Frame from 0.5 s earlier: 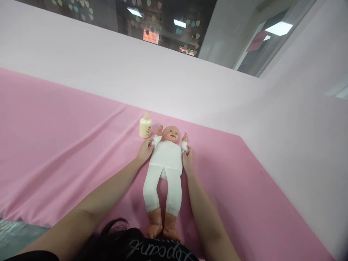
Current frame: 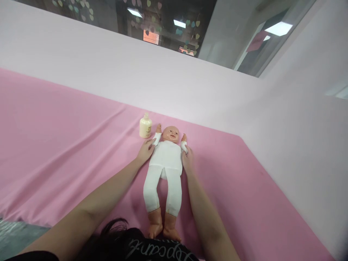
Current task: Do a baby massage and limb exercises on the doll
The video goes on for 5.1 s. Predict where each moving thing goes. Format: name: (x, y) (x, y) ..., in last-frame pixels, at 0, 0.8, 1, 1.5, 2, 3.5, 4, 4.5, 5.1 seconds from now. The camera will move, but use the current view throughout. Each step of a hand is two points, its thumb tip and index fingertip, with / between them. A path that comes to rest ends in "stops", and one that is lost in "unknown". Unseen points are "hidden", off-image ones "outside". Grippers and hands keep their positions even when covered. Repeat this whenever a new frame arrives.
left hand: (154, 145)/(156, 139) (155, 146)/(154, 136) (155, 146)/(154, 140) (152, 147)/(149, 146) (154, 144)/(153, 138) (154, 145)/(154, 138) (156, 147)/(155, 139) (155, 147)/(154, 144) (154, 145)/(153, 141)
right hand: (184, 151)/(184, 144) (184, 150)/(187, 143) (184, 151)/(187, 144) (186, 152)/(188, 150) (186, 150)/(186, 146) unknown

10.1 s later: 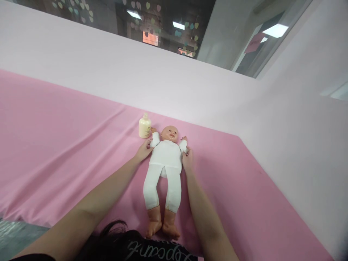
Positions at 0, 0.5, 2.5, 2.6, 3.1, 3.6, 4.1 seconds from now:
left hand: (154, 147)/(153, 138) (155, 147)/(152, 146) (154, 147)/(154, 139) (154, 147)/(155, 140) (154, 146)/(153, 138) (154, 147)/(153, 137) (155, 145)/(153, 145)

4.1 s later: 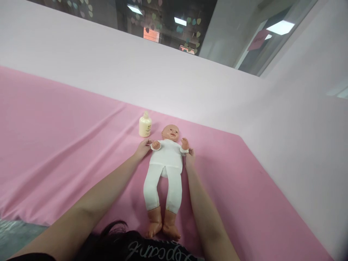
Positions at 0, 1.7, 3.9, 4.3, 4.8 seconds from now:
right hand: (184, 150)/(187, 149) (184, 150)/(186, 149) (184, 149)/(185, 142) (184, 150)/(186, 144) (184, 149)/(185, 148)

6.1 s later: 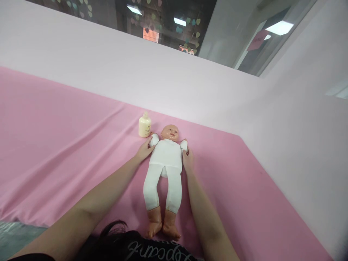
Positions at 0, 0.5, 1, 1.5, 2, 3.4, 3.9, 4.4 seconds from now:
left hand: (155, 145)/(153, 136) (155, 147)/(155, 141) (155, 145)/(154, 139) (155, 143)/(155, 135) (154, 145)/(155, 136) (153, 147)/(154, 147) (151, 149)/(151, 150) (150, 147)/(155, 146)

